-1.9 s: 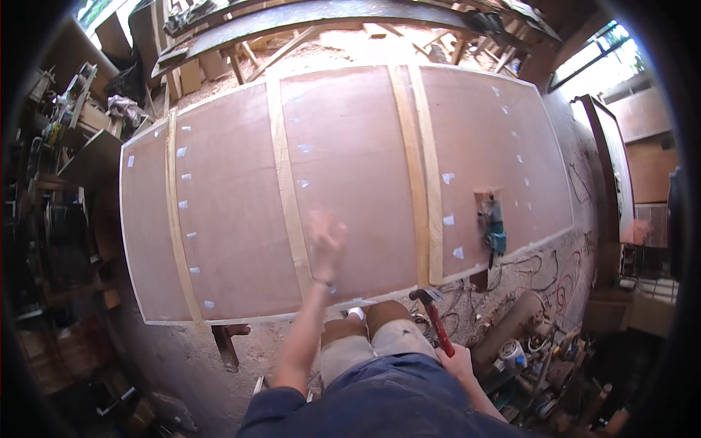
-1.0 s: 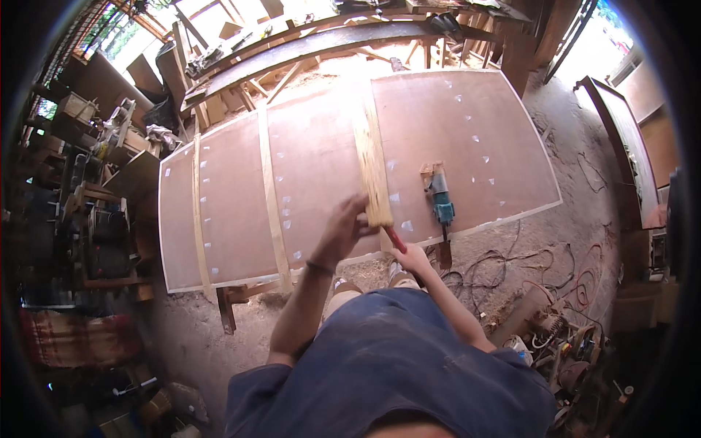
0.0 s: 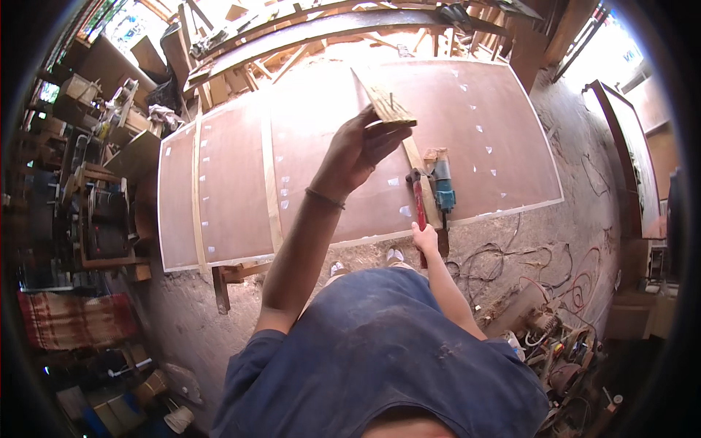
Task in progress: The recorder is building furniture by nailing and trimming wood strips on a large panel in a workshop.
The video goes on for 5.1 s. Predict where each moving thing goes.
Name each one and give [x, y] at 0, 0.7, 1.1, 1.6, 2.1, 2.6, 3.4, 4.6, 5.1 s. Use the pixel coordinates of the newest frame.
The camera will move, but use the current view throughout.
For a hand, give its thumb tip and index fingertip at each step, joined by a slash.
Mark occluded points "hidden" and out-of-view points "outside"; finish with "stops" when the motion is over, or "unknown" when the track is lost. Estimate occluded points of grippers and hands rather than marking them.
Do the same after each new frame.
red-handled claw hammer: [418, 203] [417, 204] [421, 206] [384, 120] [352, 69] [345, 67] [446, 251] [438, 246] [432, 250]
golden wood strip: [381, 101] [374, 145] [362, 159] [353, 158] [359, 149] [357, 152] [373, 177] [370, 182] [362, 163]
left hand: [367, 104]/[393, 109] [375, 175]/[382, 175] [365, 238]/[379, 236] [359, 239]/[375, 248] [361, 240]/[390, 241] [377, 246]/[388, 249] [391, 244]/[396, 243] [392, 254]/[385, 257] [384, 255]/[389, 256]
right hand: [412, 221]/[418, 229] [414, 228]/[422, 232] [416, 232]/[423, 236] [388, 144]/[394, 151] [349, 81]/[356, 83] [349, 77]/[357, 81] [434, 272]/[440, 277] [434, 264]/[439, 271] [428, 266]/[433, 272]

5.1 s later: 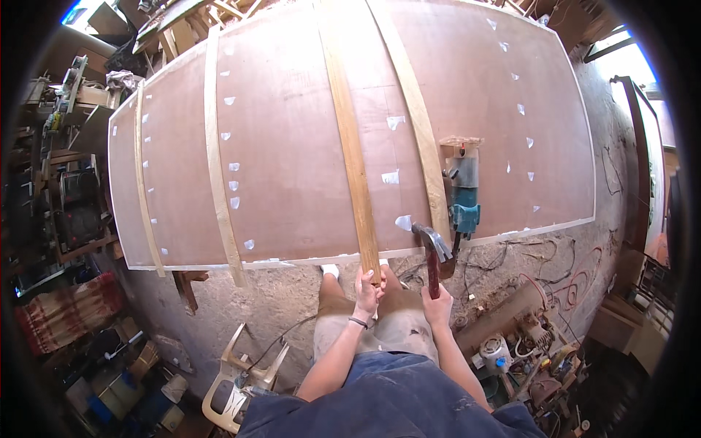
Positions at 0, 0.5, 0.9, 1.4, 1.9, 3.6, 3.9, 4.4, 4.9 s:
red-handled claw hammer: [433, 263] [433, 260] [432, 261] [431, 263] [432, 260] [433, 259] [434, 259] [434, 263] [416, 283]
golden wood strip: [347, 137] [355, 142] [361, 142] [362, 141] [365, 158] [365, 163] [367, 167] [370, 172] [374, 170]
right hand: [425, 285]/[429, 292] [425, 283]/[429, 290] [424, 284]/[428, 291] [422, 285]/[425, 292] [422, 281]/[425, 288] [421, 283]/[424, 290] [423, 283]/[425, 288] [426, 287]/[431, 292] [425, 307]/[430, 306]

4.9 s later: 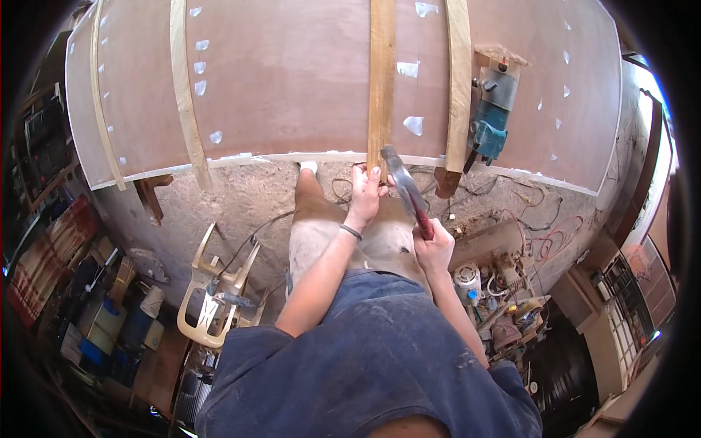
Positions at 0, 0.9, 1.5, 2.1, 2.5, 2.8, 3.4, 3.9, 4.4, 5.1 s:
red-handled claw hammer: [412, 197] [431, 193] [419, 144] hidden hidden hidden outside [545, 151] [548, 143] [548, 143]
teal trim router: [493, 109] [493, 109] [493, 109] [493, 109] [493, 109] [493, 109] [493, 109] [493, 109] [473, 84] [535, 236]
golden wood strip: [382, 60] [378, 21] outside outside outside outside outside outside stops
pale wood strip: [460, 66] [460, 66] [460, 66] [460, 66] [460, 66] [460, 66] [460, 66] [460, 66] outside outside
left hand: [375, 165]/[374, 164] [364, 177]/[348, 177] outside outside outside outside outside outside [447, 107]/[417, 94] [446, 99]/[446, 90]
right hand: [418, 226]/[423, 226] [421, 225]/[427, 227] [416, 186]/[423, 188] outside unknown

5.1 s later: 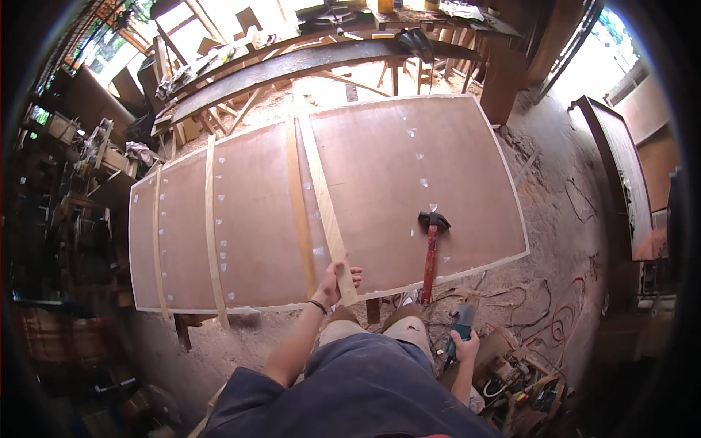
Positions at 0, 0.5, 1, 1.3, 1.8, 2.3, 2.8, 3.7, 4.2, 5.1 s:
red-handled claw hammer: [432, 252] [432, 252] [428, 245] [430, 248] [435, 249] [456, 256] [459, 252] [391, 102] [413, 128] [467, 291]
teal trim router: [463, 322] [494, 225] stops
pale wood strip: [324, 203] [373, 197] [367, 155] [355, 164] [397, 225] [407, 215] [421, 193] [406, 177] [401, 190] [415, 233]
left hand: [340, 261]/[348, 255] [346, 234]/[356, 239] [329, 146]/[356, 146] [323, 149]/[353, 147] [379, 242]/[402, 244] [386, 283]/[405, 294] [413, 278]/[411, 270] [418, 266]/[431, 277] [418, 274]/[428, 285] [420, 294]/[438, 292]
right hand: [451, 329]/[459, 328] [486, 234]/[494, 232] [416, 281]/[429, 254] [422, 284]/[436, 256] [435, 282]/[440, 278] [451, 290]/[453, 288] [456, 281]/[458, 279] [394, 117]/[397, 118] [418, 153]/[419, 151] [486, 300]/[487, 298]

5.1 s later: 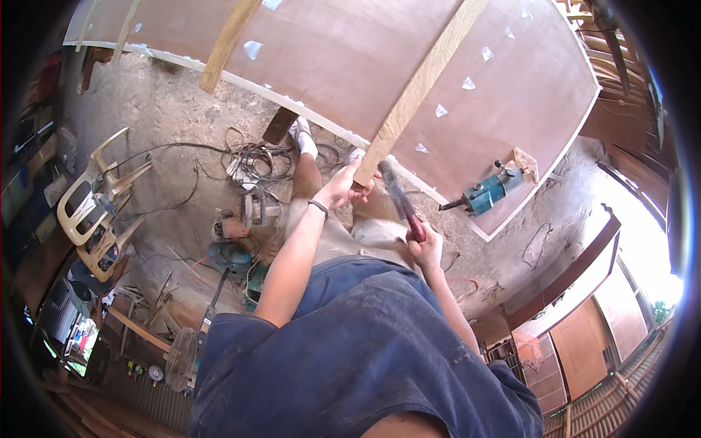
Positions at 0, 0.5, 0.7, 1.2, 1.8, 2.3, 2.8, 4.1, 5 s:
red-handled claw hammer: [404, 204] [450, 183] [439, 184] [420, 177] [414, 172] [415, 171] [417, 172] [392, 199] [381, 216]
left hand: [354, 153]/[374, 170] [368, 161]/[364, 154] [368, 161]/[366, 157] [360, 158]/[361, 158] [360, 155]/[363, 156] [362, 154]/[363, 156] [361, 153]/[363, 155] [361, 155]/[364, 155] [366, 159]/[367, 162]
right hand: [410, 232]/[413, 232] [431, 209]/[432, 214] [422, 207]/[423, 213] [406, 200]/[405, 204] [393, 188]/[387, 193] [391, 187]/[386, 190] [393, 188]/[389, 192] [378, 219]/[380, 225] [371, 236]/[377, 243]

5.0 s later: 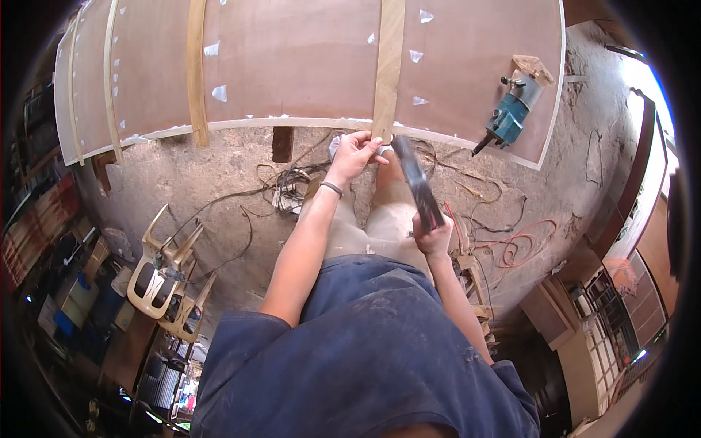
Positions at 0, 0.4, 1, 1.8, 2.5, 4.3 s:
red-handled claw hammer: [418, 188] [411, 171] [523, 115] hidden hidden [313, 262]
pale wood strip: [389, 57] [391, 54] outside outside outside [189, 165]
left hand: [378, 140]/[382, 142] [378, 139]/[382, 142] [403, 11]/outside outside outside [223, 260]/[189, 238]
right hand: [416, 213]/[425, 218] [417, 204]/[424, 208] [431, 184]/[437, 181] [468, 23]/[469, 19] outside [232, 255]/[223, 237]

